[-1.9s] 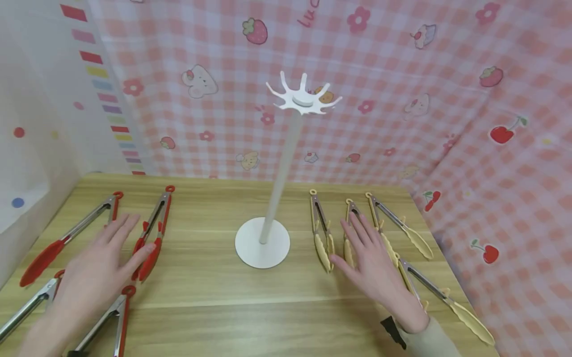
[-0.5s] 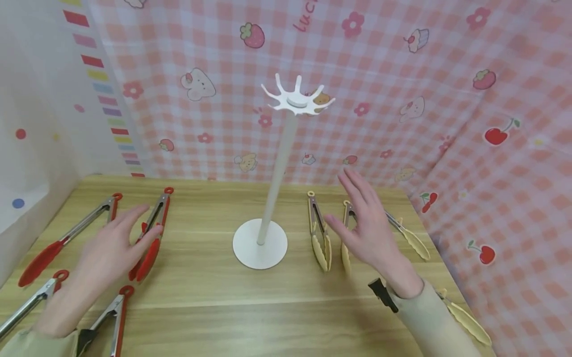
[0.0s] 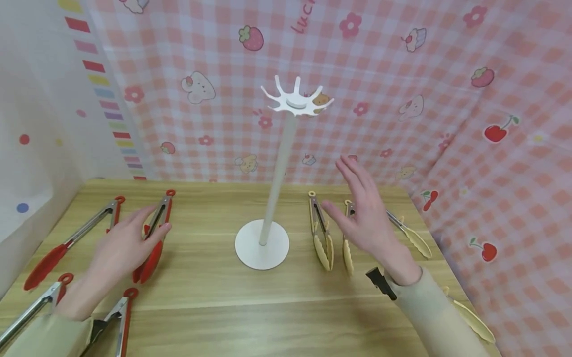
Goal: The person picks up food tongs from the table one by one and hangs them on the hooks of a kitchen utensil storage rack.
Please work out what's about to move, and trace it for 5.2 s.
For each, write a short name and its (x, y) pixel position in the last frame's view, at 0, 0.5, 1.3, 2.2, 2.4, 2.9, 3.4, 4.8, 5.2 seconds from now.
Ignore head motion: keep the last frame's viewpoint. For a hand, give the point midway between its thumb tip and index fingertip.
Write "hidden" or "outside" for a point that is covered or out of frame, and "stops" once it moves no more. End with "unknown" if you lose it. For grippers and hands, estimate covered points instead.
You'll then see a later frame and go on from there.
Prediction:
red-tipped steel tongs: (156, 234) (156, 234) (156, 234) (156, 234) (156, 234) (155, 236) (155, 236) (195, 184) (205, 177)
left hand: (170, 214) (171, 211) (167, 208) (164, 207) (166, 210) (171, 227) (169, 227) (202, 170) (213, 164)
right hand: (327, 179) (326, 165) (330, 144) (327, 119) (325, 113) (318, 103) (314, 101) (306, 102) (304, 107)

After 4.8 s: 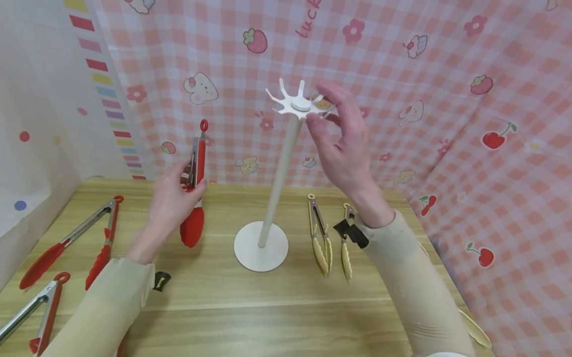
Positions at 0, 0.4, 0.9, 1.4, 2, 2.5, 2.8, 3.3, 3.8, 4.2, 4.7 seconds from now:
red-tipped steel tongs: (196, 184) (207, 178) (226, 171) (233, 176) (238, 172) (236, 169) (237, 167) (239, 166) (243, 161) (245, 158) (247, 157)
left hand: (203, 170) (214, 165) (232, 164) (239, 171) (242, 168) (241, 164) (241, 162) (242, 159) (246, 155) (248, 153) (252, 152)

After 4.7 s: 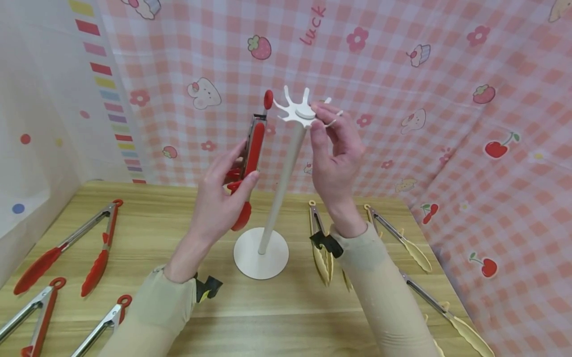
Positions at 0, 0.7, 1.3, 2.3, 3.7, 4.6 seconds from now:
red-tipped steel tongs: (250, 163) (254, 163) (258, 166) (264, 169) stops
left hand: (254, 158) (258, 157) (262, 163) (270, 167) stops

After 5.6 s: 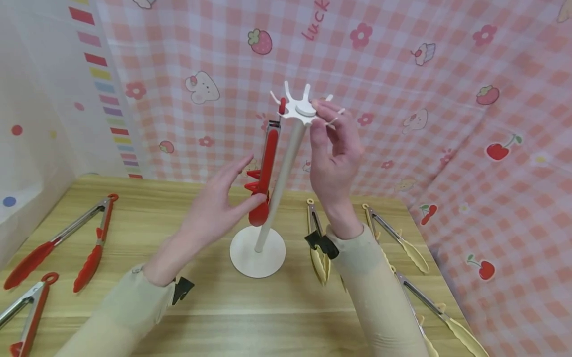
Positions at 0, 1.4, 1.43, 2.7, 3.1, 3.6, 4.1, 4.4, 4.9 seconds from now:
red-tipped steel tongs: (95, 339) (95, 339) (95, 339) (95, 339) (94, 340) (99, 341) (128, 323) (139, 314) (140, 313)
left hand: (259, 176) (182, 211) (181, 212) (137, 276) (131, 298) (136, 298) (169, 276) (182, 267) (173, 280)

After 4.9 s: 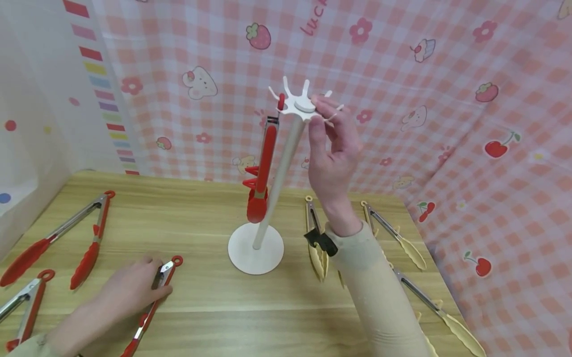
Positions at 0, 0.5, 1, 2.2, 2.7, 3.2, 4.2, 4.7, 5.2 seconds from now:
red-tipped steel tongs: (137, 310) (136, 311) (138, 310) (172, 279) (180, 265) (187, 251) (204, 236) (213, 233) (225, 229)
left hand: (171, 278) (164, 284) (165, 285) (199, 247) (200, 234) (202, 226) (215, 214) (220, 211) (232, 208)

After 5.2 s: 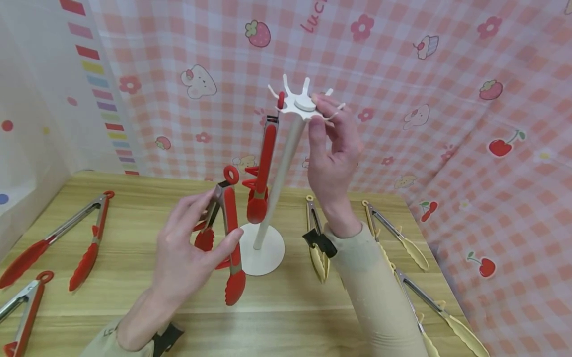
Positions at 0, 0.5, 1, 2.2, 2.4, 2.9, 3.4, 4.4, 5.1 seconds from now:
red-tipped steel tongs: (222, 233) (232, 224) (245, 211) (258, 195) (260, 194) (262, 189) (264, 187) (266, 188) (269, 185)
left hand: (232, 209) (242, 201) (252, 187) (267, 166) (268, 164) (271, 159) (272, 157) (274, 160) (275, 161)

